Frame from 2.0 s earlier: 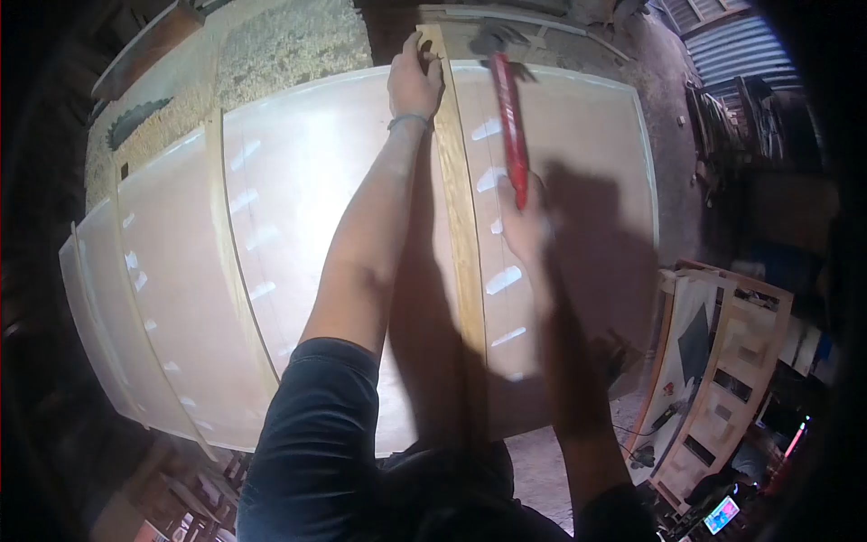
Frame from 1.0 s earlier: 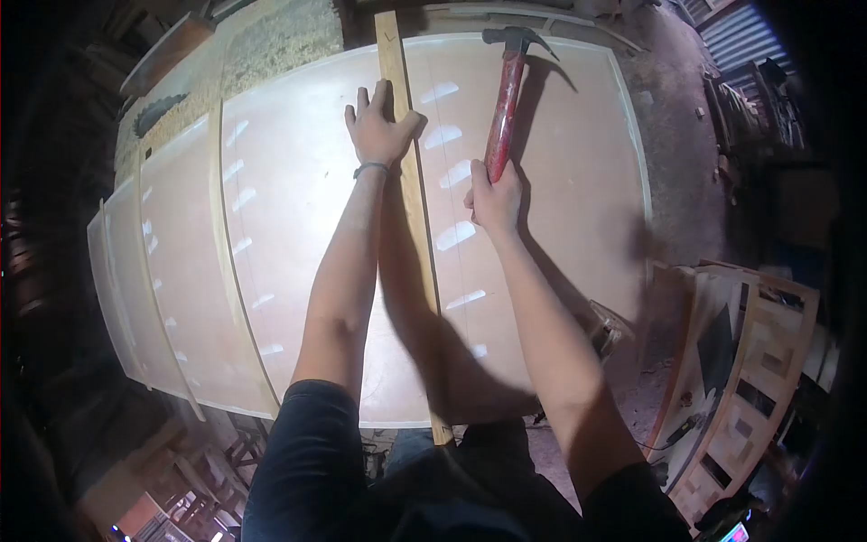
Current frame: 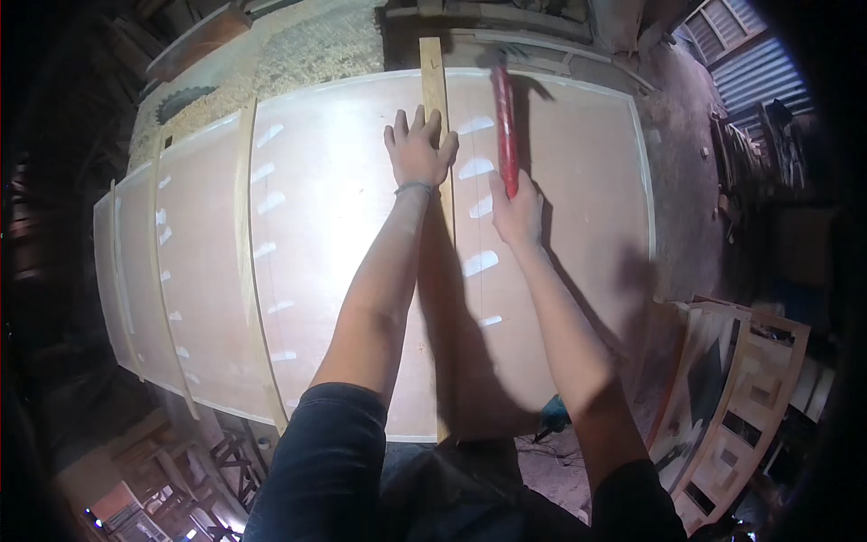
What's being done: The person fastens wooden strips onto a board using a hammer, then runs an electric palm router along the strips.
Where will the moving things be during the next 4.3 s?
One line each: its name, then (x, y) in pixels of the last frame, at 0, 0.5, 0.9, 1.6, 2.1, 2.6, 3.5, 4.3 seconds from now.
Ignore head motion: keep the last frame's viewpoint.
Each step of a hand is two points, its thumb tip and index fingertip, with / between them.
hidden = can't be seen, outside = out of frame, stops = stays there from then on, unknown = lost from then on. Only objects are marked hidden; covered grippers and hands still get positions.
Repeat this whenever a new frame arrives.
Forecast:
red-handled claw hammer: (507, 129) (476, 73) (471, 91) (583, 218) (609, 270) stops
teal electric palm router: (559, 404) (559, 404) (559, 404) (559, 404) (559, 404) (582, 414) outside (226, 515)
left hand: (454, 137)/(435, 112) (454, 137)/(434, 111) (456, 137)/(434, 111) (457, 137)/(433, 112) (455, 187)/(438, 157) (420, 497)/(404, 477) outside/(277, 541) (221, 531)/(202, 514)
right hand: (493, 174)/(504, 174) (474, 128)/(493, 133) (480, 135)/(497, 139) (603, 252)/(607, 281) (598, 394)/(621, 384) (571, 437)/(582, 413) outside (229, 460)/(246, 460)

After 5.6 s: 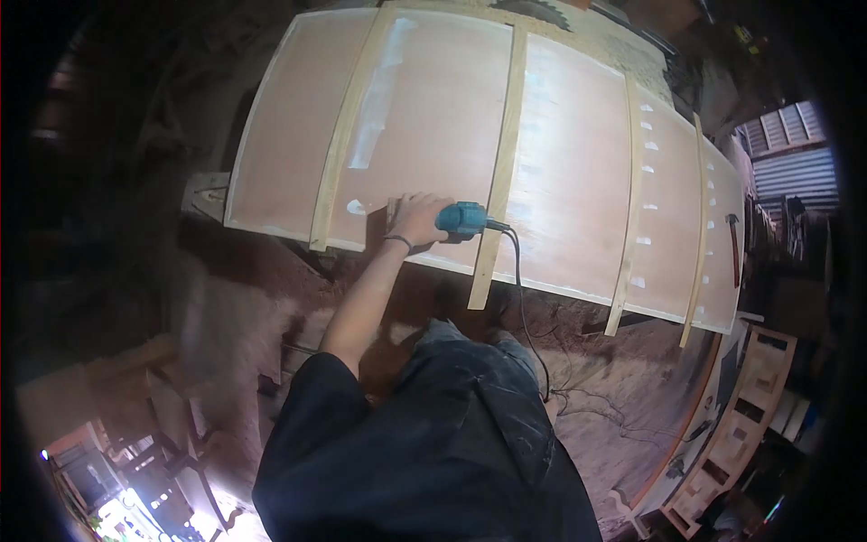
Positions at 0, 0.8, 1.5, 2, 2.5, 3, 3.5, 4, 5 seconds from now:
red-handled claw hammer: (736, 247) (736, 247) (736, 247) (736, 247) (736, 247) (736, 247) (736, 247) (736, 247) (711, 262)
left hand: (442, 234)/(453, 201) (420, 311)/(417, 296) (481, 333)/(480, 323) (398, 305)/(394, 297) (319, 235)/(304, 227) (335, 245)/(311, 238) (477, 337)/(458, 332) (516, 350)/(501, 350) (480, 372)/(471, 370)
right hand: (541, 388)/(545, 396) (544, 350)/(548, 359) (545, 374)/(543, 377) (561, 357)/(562, 363) (531, 342)/(536, 347) (583, 355)/(586, 354) (707, 303)/(710, 303) (728, 255)/(740, 257) (717, 252)/(725, 248)

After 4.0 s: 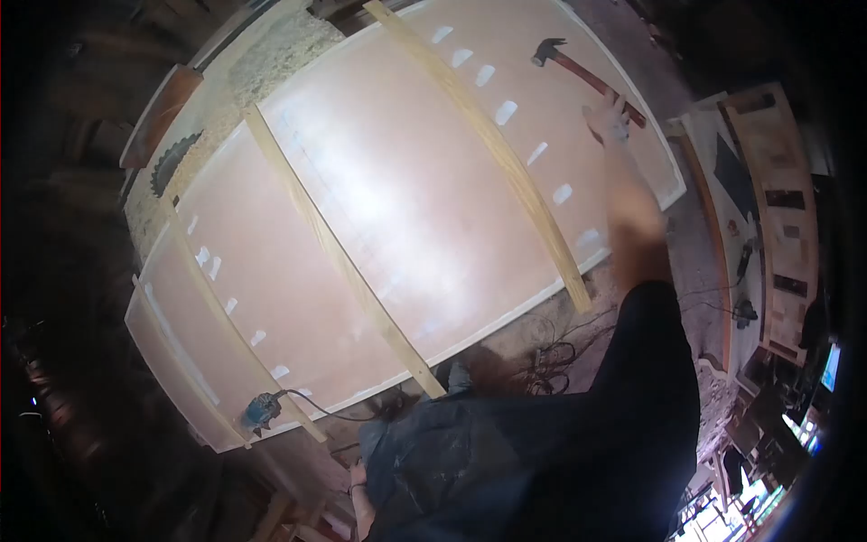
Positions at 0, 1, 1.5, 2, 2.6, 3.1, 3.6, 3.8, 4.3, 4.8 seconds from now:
red-handled claw hammer: (588, 77) (560, 153) (303, 469) (216, 496) (225, 479) (226, 476) (221, 477) stops
left hand: (363, 456)/(364, 452) (377, 460)/(376, 458) (343, 463)/(348, 459) (301, 467)/(302, 461) (245, 455)/(257, 448) (235, 445)/(253, 437) (237, 445)/(251, 438) (238, 444)/(253, 438) (247, 438)/(260, 433) (239, 454)/(252, 449)
right hand: (585, 108)/(611, 88) (553, 135)/(563, 113) (299, 492)/(297, 450) (222, 500)/(217, 493) (235, 484)/(228, 481) (239, 485)/(229, 480) (235, 488)/(228, 486) (231, 489)/(225, 486) stops

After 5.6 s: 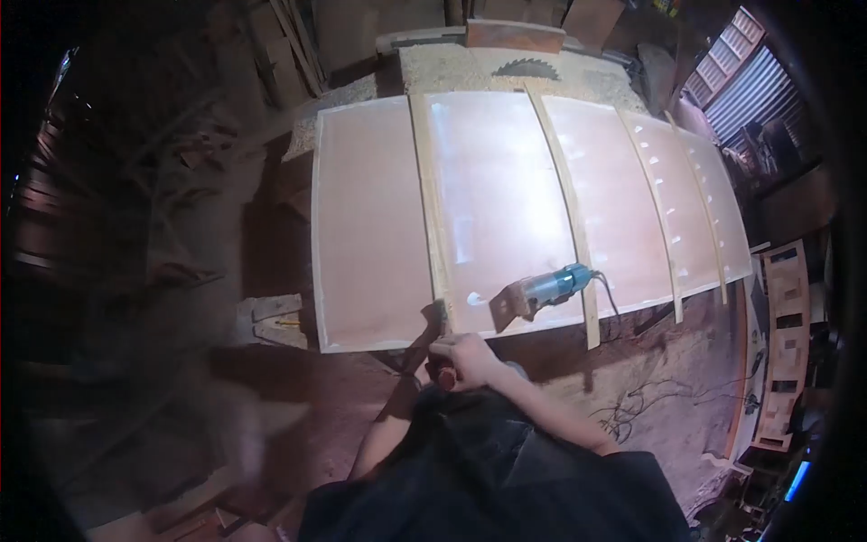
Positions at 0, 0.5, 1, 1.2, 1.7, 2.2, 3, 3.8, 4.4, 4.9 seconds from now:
red-handled claw hammer: (444, 352) (450, 356) (439, 352) (447, 349) (434, 349) (458, 332) (510, 315) (482, 357) (465, 337) (469, 347)
long pale wooden strip: (431, 203) (431, 203) (431, 203) (431, 203) (431, 203) (441, 208) (445, 223) (450, 230) (416, 261) (272, 150)
left hand: (433, 334)/(448, 338) (433, 330)/(449, 334) (429, 329)/(446, 333) (431, 326)/(448, 329) (431, 324)/(447, 326) (440, 329)/(462, 341) (451, 325)/(459, 327) (449, 331)/(461, 324) (378, 389)/(374, 345) (36, 401)/(19, 292)
right hand: (443, 379)/(436, 355) (448, 377)/(441, 357) (438, 389)/(435, 376) (451, 375)/(454, 363) (436, 373)/(432, 358) (457, 343)/(460, 336) (533, 300)/(537, 302) (475, 366)/(475, 351) (474, 365)/(468, 353) (468, 348)/(462, 323)

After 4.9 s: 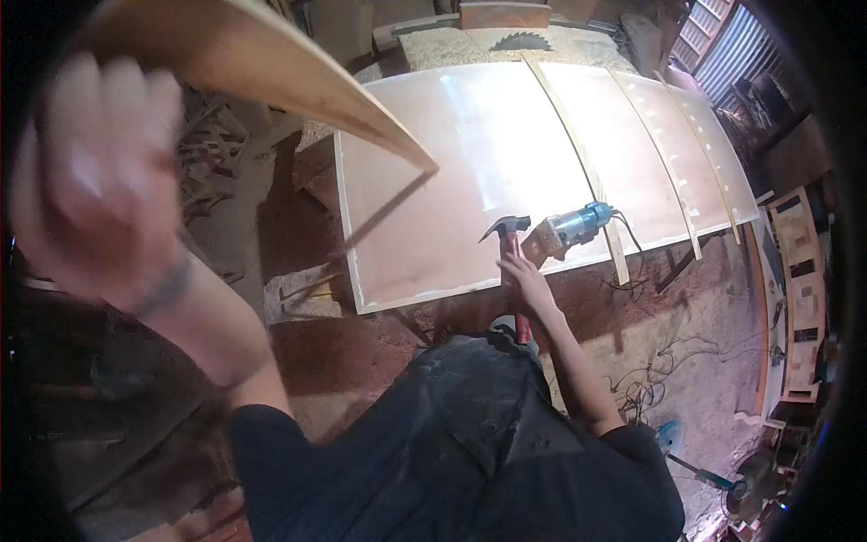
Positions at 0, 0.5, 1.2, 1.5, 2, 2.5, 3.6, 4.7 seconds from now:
red-handled claw hammer: (513, 271) (525, 310) (525, 310) (525, 310) (525, 310) (525, 310) (515, 236) (534, 235)
long pale wooden strip: (318, 88) (436, 126) (448, 139) (453, 129) (446, 173) (453, 183) (462, 200) (462, 199)
left hand: (97, 82)/outside outside (446, 168)/(454, 141) (454, 161)/(451, 129) (444, 203)/(451, 192) (473, 294)/(478, 300) (484, 295)/(485, 294) (485, 292)/(488, 289)
right hand: (508, 285)/(499, 258) (464, 271)/(462, 272) (486, 162)/(457, 154) (490, 142)/(467, 134) (482, 245)/(471, 240) (477, 300)/(476, 299) (522, 285)/(531, 280) (525, 280)/(534, 277)

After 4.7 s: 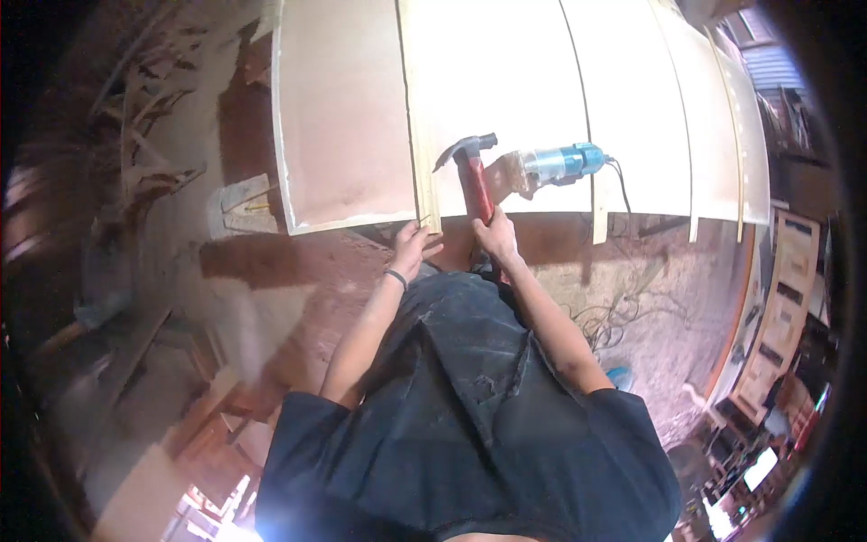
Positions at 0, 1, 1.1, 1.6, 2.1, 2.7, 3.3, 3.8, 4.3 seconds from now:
red-handled claw hammer: (477, 196) (508, 225) (487, 230) (475, 230) (452, 244) (445, 248) (447, 226) (476, 218) (490, 181)
long pale wooden strip: (417, 106) (419, 100) (418, 100) (419, 99) (420, 102) (420, 97) (419, 75) (419, 75) (411, 71)
left hand: (427, 224)/(432, 220) (428, 225)/(432, 219) (427, 225)/(432, 219) (428, 223)/(432, 219) (427, 226)/(433, 220) (428, 226)/(431, 219) (417, 231)/(412, 237) (376, 116)/(369, 105) outside
right hand: (477, 218)/(490, 213) (504, 236)/(501, 224) (497, 241)/(497, 230) (494, 239)/(498, 232) (475, 250)/(482, 241) (473, 255)/(482, 249) (485, 242)/(493, 234) (493, 269)/(498, 263) (493, 235)/(503, 245)

